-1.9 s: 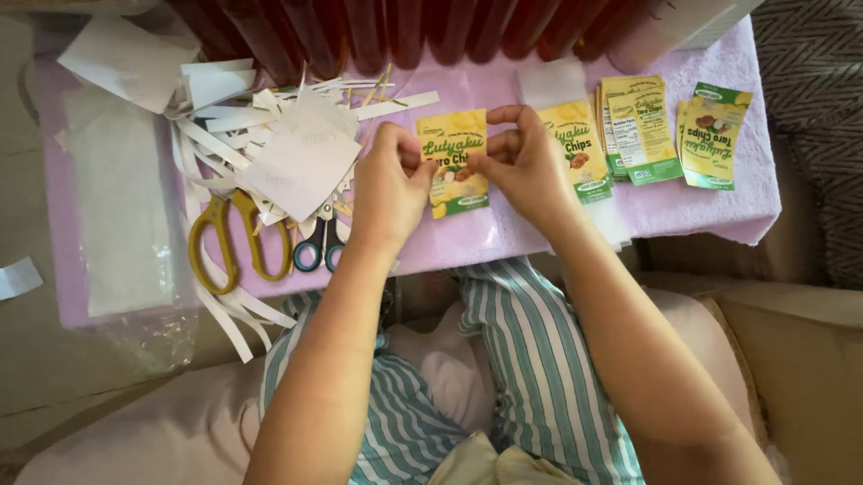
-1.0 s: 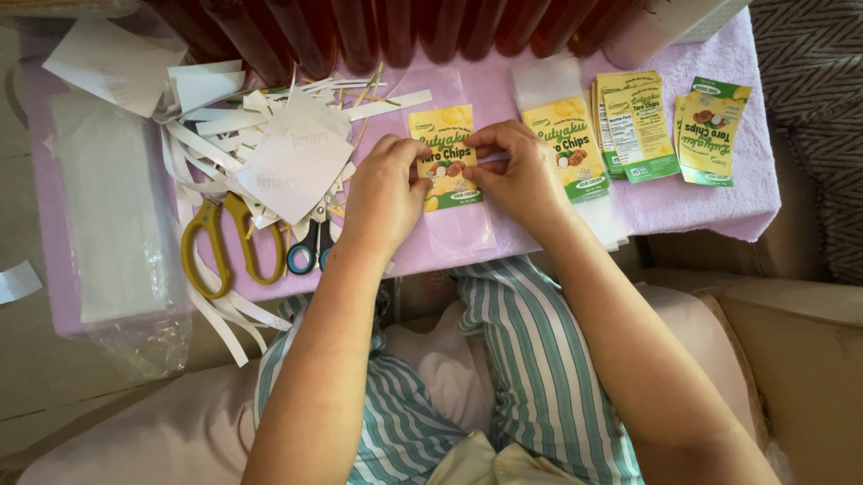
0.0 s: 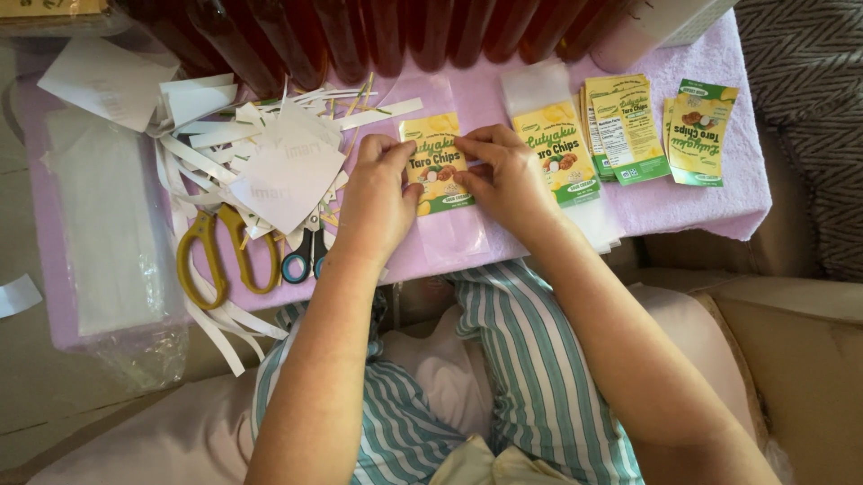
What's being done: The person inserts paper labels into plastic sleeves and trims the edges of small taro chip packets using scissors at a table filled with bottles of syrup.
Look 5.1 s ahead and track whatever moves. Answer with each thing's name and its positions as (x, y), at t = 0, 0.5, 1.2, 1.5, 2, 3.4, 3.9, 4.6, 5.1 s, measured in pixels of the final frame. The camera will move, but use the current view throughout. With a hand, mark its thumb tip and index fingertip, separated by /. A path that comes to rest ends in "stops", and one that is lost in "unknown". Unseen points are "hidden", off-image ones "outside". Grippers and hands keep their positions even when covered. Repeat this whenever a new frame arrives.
yellow taro chips label: (437, 163) (437, 164) (433, 164) (432, 164) (433, 154) (420, 150) (429, 173) (545, 144) (546, 153)
clear plastic sleeve: (437, 168) (437, 168) (437, 168) (437, 168) (437, 168) (437, 168) (434, 180) (547, 161) (550, 162)
white label backing paper: hidden hidden hidden hidden hidden (309, 177) (311, 133) (286, 142) (286, 142)
left hand: (415, 189)/(412, 147) (416, 189)/(411, 146) (414, 189)/(417, 147) (411, 195)/(413, 153) (390, 227)/(404, 232) (263, 168)/(261, 163) (311, 144)/(300, 112) (342, 147)/(344, 119) (118, 271)/(109, 247)
right hand: (456, 177)/(453, 142) (457, 176)/(453, 144) (452, 174)/(430, 137) (446, 174)/(428, 119) (405, 129)/(387, 122) (385, 190)/(393, 135) (406, 206)/(436, 108) (513, 171)/(571, 103) (472, 195)/(517, 109)

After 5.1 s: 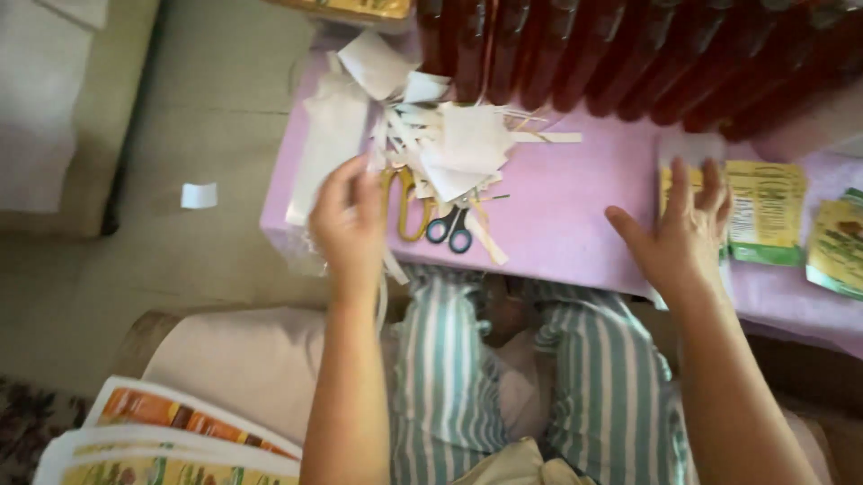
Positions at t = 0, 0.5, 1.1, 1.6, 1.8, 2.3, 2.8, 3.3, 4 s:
left hand: (364, 178)/(365, 161) (324, 280)/(312, 280) (325, 259)/(331, 227) (324, 229)/(327, 208) (327, 235)/(326, 226) (303, 233)/(309, 225) (326, 239)/(329, 219) (318, 231)/(322, 230) (33, 384)/(46, 359)
right hand: (613, 217)/(678, 160) (524, 207)/(546, 163) (543, 187)/(557, 156) (533, 186)/(543, 155) (534, 190)/(544, 159) (532, 196)/(539, 165) (522, 198)/(530, 166) (521, 202)/(530, 170) (513, 215)/(504, 193)

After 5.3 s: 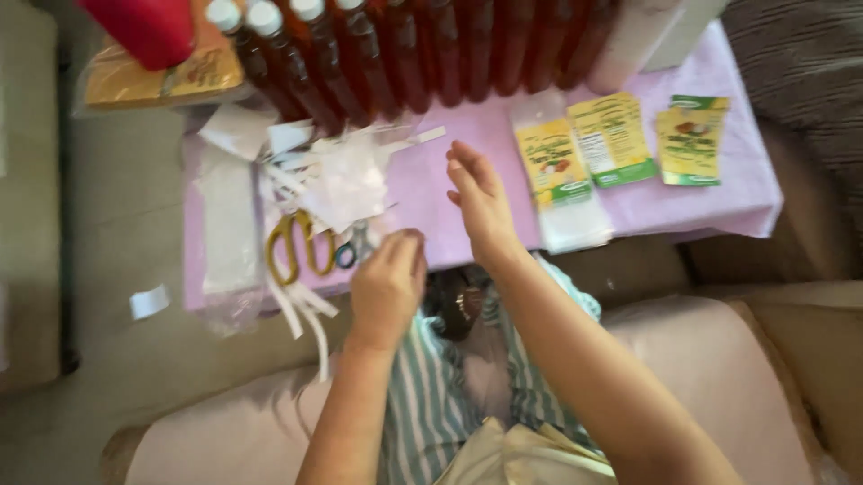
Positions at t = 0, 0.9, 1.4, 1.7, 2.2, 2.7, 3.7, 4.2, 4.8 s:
clear plastic sleeve: (398, 195) (468, 183) (460, 186) (463, 187) (434, 143) stops
yellow taro chips label: (692, 137) (692, 134) (646, 125) (565, 173) (474, 168) (488, 204) (488, 213) stops
left hand: (418, 249)/(422, 239) (468, 237)/(477, 194) (476, 229)/(479, 183) (473, 231)/(476, 188) (458, 156)/(456, 142) (448, 167)/(449, 163) (448, 182)/(452, 182) (446, 180)/(445, 186) (444, 181)/(443, 187)
right hand: (453, 165)/(456, 149) (670, 155)/(725, 125) (668, 128)/(703, 91) (568, 157)/(584, 138) (486, 139)/(514, 108) (472, 175)/(485, 159) (462, 190)/(475, 181) stops

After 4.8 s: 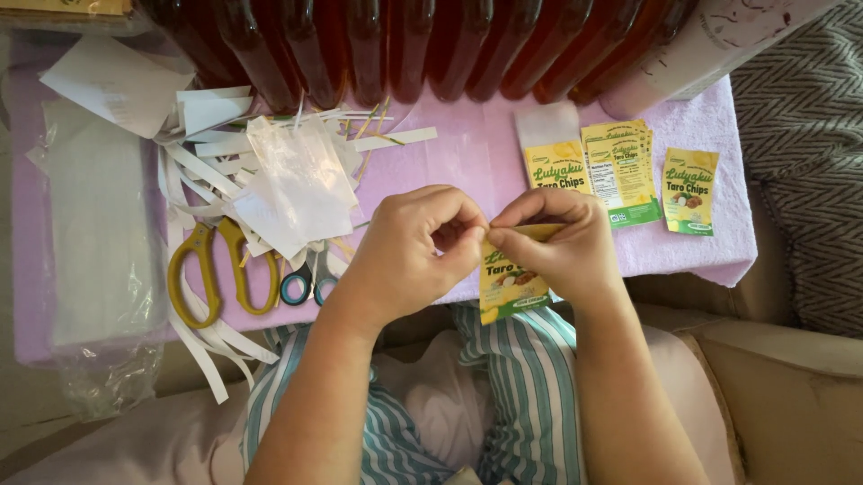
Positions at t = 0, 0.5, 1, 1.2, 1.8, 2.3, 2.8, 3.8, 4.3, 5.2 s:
yellow taro chips label: (516, 272) (521, 277) (521, 272) (519, 273) (518, 285) (517, 284) (518, 281) (452, 162) (476, 159) (476, 151)
white label backing paper: hidden hidden hidden hidden hidden hidden hidden (450, 157) (466, 167) (477, 144)
left hand: (477, 232)/(477, 242) (485, 235)/(488, 240) (477, 229)/(479, 236) (476, 230)/(478, 242) (476, 244)/(481, 252) (471, 249)/(479, 254) (470, 247)/(475, 252) (483, 207)/(481, 212) (471, 171)/(461, 172) (455, 162)/(467, 137)
right hand: (483, 240)/(497, 229) (486, 242)/(500, 231) (481, 239)/(494, 230) (479, 241)/(491, 230) (478, 249)/(491, 238) (478, 256)/(488, 245) (477, 253)/(487, 242) (487, 194)/(480, 173) (482, 192)/(479, 173) (521, 175)/(501, 136)

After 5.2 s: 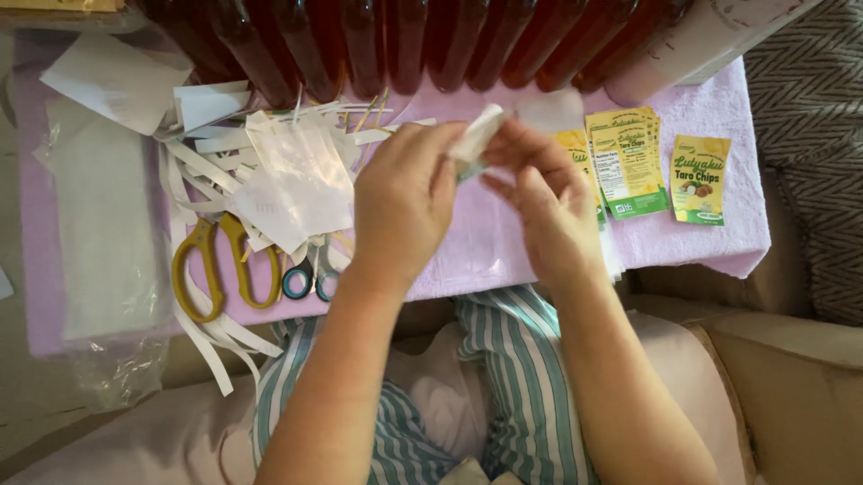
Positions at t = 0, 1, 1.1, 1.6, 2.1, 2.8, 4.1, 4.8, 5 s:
yellow taro chips label: (475, 141) (465, 181) (464, 180) (465, 181) (463, 181) (465, 181) (459, 178) (453, 163) (460, 174)
white label backing paper: (475, 135) hidden hidden hidden hidden hidden hidden (470, 181) (474, 237)
left hand: (453, 153)/(465, 127) (437, 192)/(445, 177) (438, 201)/(447, 176) (437, 202)/(447, 175) (438, 204)/(445, 172) (437, 203)/(445, 169) (407, 227)/(421, 219) (443, 199)/(451, 186) (452, 268)/(462, 268)
right hand: (520, 165)/(501, 126) (482, 193)/(502, 161) (483, 193)/(497, 164) (487, 192)/(493, 166) (486, 193)/(487, 166) (485, 190)/(483, 163) (477, 170)/(453, 139) (432, 148)/(432, 149) (434, 146)/(430, 147)

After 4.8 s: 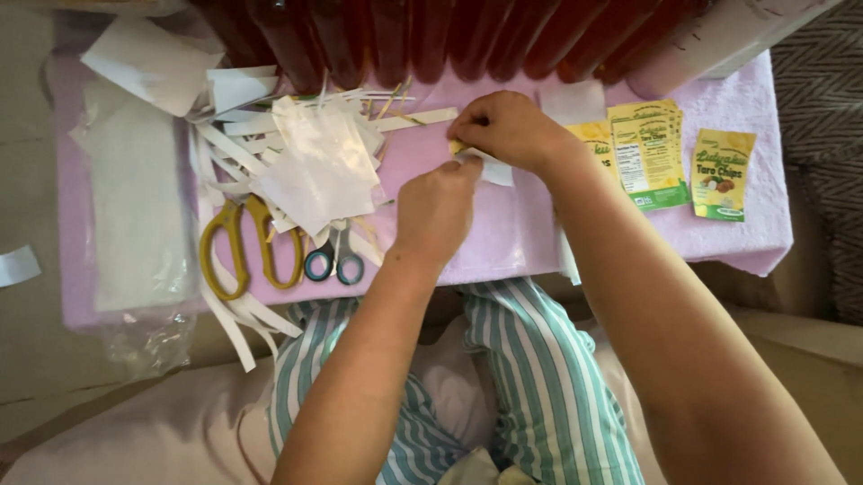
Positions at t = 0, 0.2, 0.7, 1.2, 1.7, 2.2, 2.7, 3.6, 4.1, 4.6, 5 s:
clear plastic sleeve: (488, 191) (488, 191) (488, 191) (488, 191) (489, 186) (484, 185) (612, 143) (616, 177) stops
clear plastic sleeve: (333, 166) (333, 166) (333, 166) (333, 166) (333, 166) (350, 177) (348, 166) (460, 193) (484, 195) (493, 187) (499, 167)
yellow taro chips label: (475, 151) (481, 163) (467, 172) (472, 172) (504, 176) (491, 175) (625, 141) (624, 168) (613, 166) stops
white label backing paper: (491, 168) (494, 225) (176, 40) (186, 64) (175, 55) stops
yellow taro chips label: (721, 175) (721, 175) (721, 175) (721, 175) (721, 175) (721, 175) (721, 175) (721, 175) (723, 170) (738, 169) (573, 214)
left hand: (464, 186)/(472, 174) (471, 255)/(480, 256) (145, 106)/(152, 104) (211, 110)/(215, 103) (304, 137)/(256, 86) (347, 181)/(305, 136) (338, 185)/(288, 122) (442, 163)/(442, 149) (463, 160)/(459, 139) (478, 155)/(467, 107) (548, 176)/(550, 163)
right hand: (455, 135)/(455, 136) (457, 133)/(452, 134) (442, 177)/(452, 146) (444, 176)/(451, 146) (461, 210)/(506, 128) (463, 214)/(500, 118) (602, 166)/(641, 117) (555, 200)/(610, 153) (710, 172)/(772, 147) (769, 171)/(782, 167) (595, 192)/(605, 170)

